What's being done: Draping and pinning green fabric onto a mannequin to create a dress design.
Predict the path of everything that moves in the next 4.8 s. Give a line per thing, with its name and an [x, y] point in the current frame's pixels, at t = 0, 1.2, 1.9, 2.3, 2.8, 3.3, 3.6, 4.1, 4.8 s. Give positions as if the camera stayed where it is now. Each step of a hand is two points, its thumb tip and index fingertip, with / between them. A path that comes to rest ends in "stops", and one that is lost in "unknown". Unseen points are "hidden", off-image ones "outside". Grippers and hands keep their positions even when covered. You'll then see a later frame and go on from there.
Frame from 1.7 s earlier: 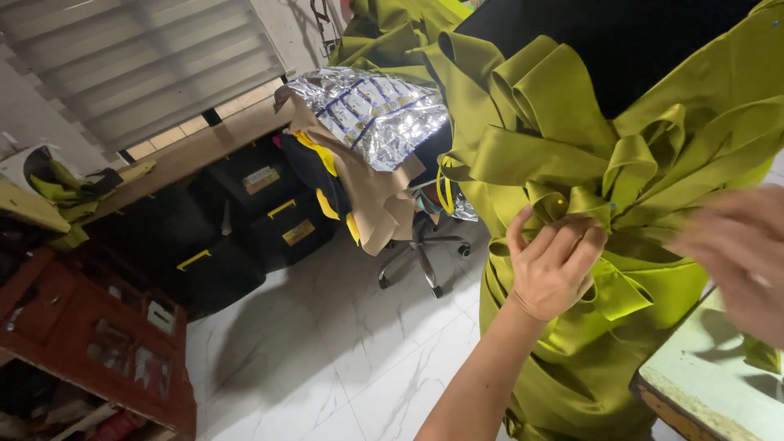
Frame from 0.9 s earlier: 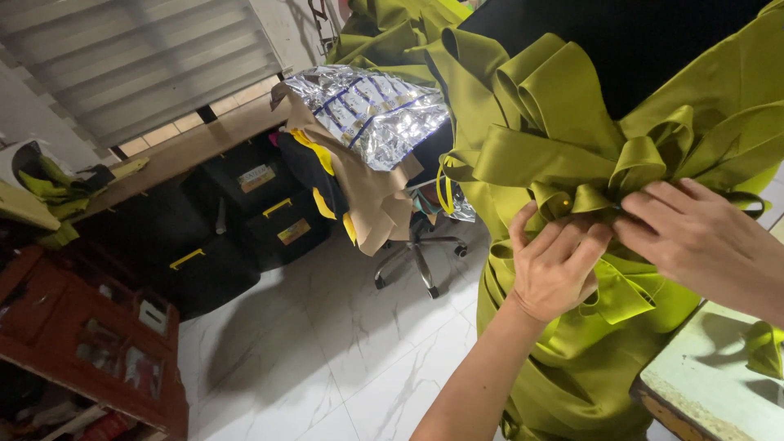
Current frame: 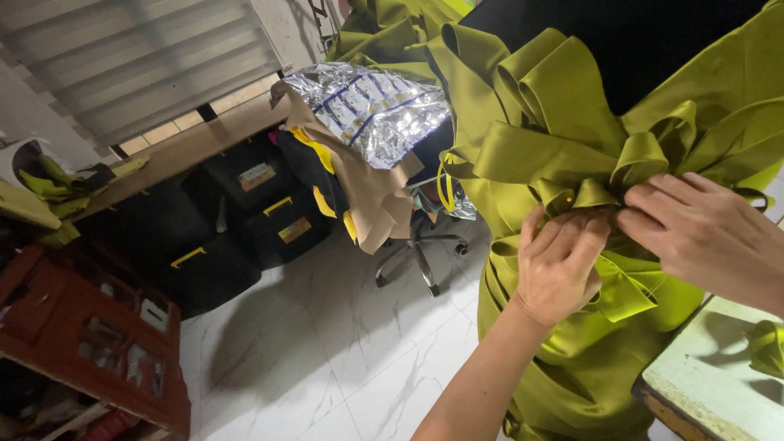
left hand: [579, 243]/[601, 227] [587, 250]/[601, 246] [588, 241]/[602, 234] [589, 238]/[604, 229] [596, 234]/[602, 234] [600, 234]/[608, 231] [602, 233]/[608, 231] [598, 235]/[602, 238] [603, 225]/[605, 233]
right hand: [653, 220]/[628, 217] [662, 217]/[626, 210] [664, 225]/[621, 217] [650, 220]/[622, 220] [650, 217]/[627, 210] [666, 207]/[641, 205] [651, 212]/[645, 210] [655, 216]/[653, 201] [673, 208]/[646, 207]

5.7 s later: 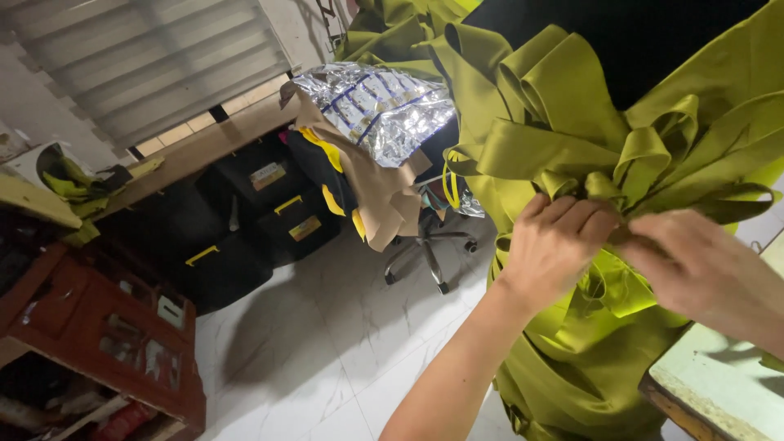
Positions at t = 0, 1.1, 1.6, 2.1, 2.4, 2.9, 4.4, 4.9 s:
sewing needle with green thread: hidden [598, 399] [593, 345] [588, 296] [585, 269] hidden [600, 246] [607, 255]
left hand: [593, 214]/[605, 220] [592, 218]/[600, 230] [591, 225]/[606, 226] [589, 226]/[599, 232] [596, 231]/[601, 231] [591, 230]/[597, 234] [568, 263]/[580, 268] [567, 266]/[590, 261]
right hand: [639, 258]/[636, 271] [635, 417]/[637, 415] [662, 334]/[654, 336] [605, 257]/[599, 261] [590, 279]/[584, 279] [571, 277]/[579, 298] [604, 255]/[611, 297] [618, 274]/[608, 271]

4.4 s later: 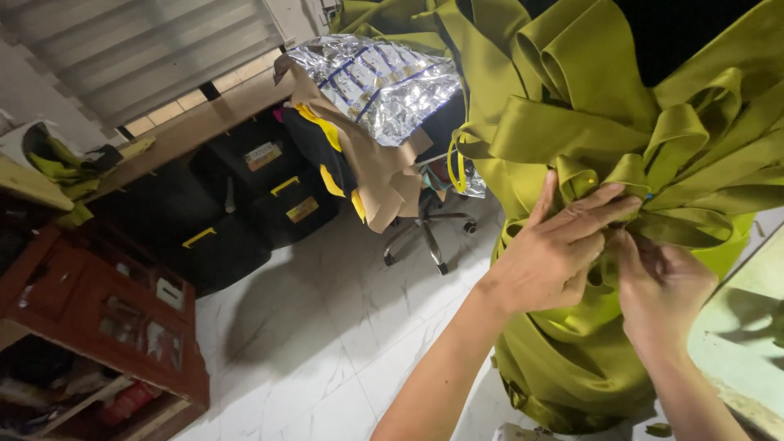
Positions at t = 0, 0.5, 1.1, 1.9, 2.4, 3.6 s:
sewing needle with green thread: [616, 229] [621, 238] [654, 263] [631, 274] hidden [663, 372]
left hand: [584, 246]/[596, 252] [582, 250]/[605, 244] [584, 242]/[616, 229] [586, 231]/[606, 229] [602, 226]/[612, 229] [606, 233]/[617, 234]
right hand: [619, 238]/[626, 281] [632, 258]/[622, 255] [638, 273]/[640, 276] [637, 271]/[642, 277] [581, 276]/[583, 286] [705, 410]/[699, 402]

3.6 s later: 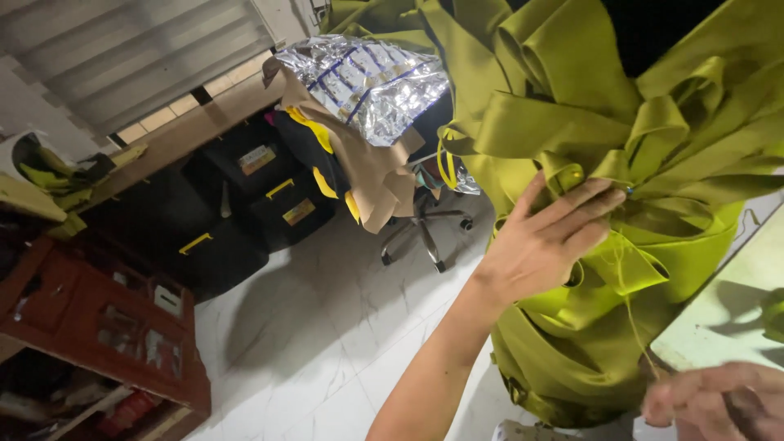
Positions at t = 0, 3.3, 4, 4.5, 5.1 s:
sewing needle with green thread: [650, 365] hidden hidden [658, 206] [644, 210]
left hand: [590, 227]/[600, 227] [597, 236]/[614, 232] [600, 259]/[612, 260] [592, 246]/[603, 247] [597, 239]/[595, 242]
right hand: [692, 402]/[686, 394] outside/[767, 391] [709, 346]/[702, 339] [689, 213]/[686, 210] [677, 218]/[659, 203]

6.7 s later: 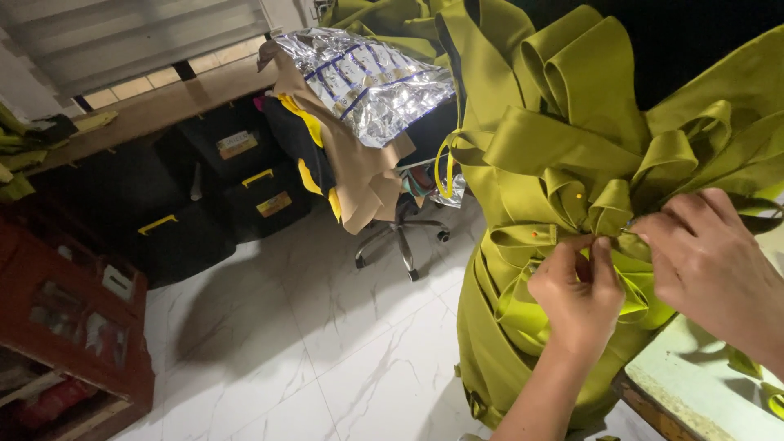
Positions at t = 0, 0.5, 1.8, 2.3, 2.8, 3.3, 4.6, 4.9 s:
left hand: [602, 239]/[603, 246] [599, 245]/[601, 248] [596, 265]/[604, 259] [596, 269]/[604, 262] [596, 271]/[608, 269] [601, 275]/[614, 274] [596, 270]/[607, 269] [597, 272]/[607, 271]
right hand: [664, 241]/[639, 228] [652, 244]/[639, 235] [655, 248]/[640, 233] [648, 242]/[647, 231] [676, 247]/[644, 235] [661, 246]/[638, 237] [651, 242]/[639, 242] [642, 237]/[643, 240]

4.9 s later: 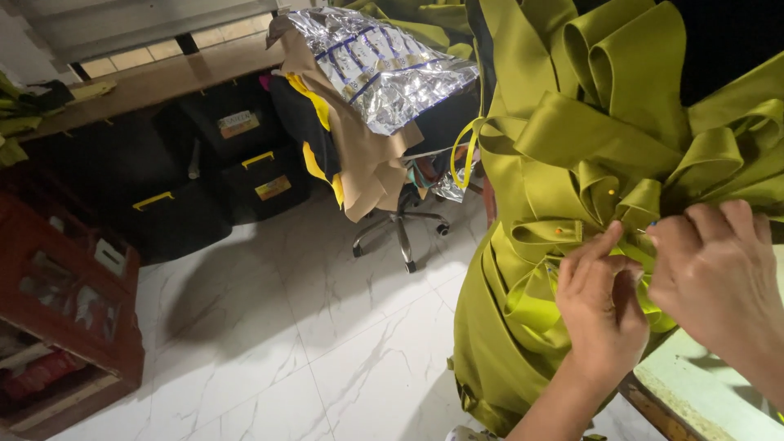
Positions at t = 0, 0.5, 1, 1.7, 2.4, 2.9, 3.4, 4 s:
left hand: [622, 271]/[635, 270] [623, 275]/[635, 269] [610, 278]/[619, 277] [609, 255]/[605, 248] [606, 238]/[603, 234] [597, 245]/[599, 235] [587, 253]/[593, 237] [590, 256]/[597, 234]
right hand: [666, 238]/[666, 241] [656, 234]/[660, 232] [672, 236]/[656, 237] [669, 239]/[668, 247] [669, 239]/[662, 241] [654, 226]/[659, 241] [669, 237]/[659, 240] [670, 231]/[662, 242]

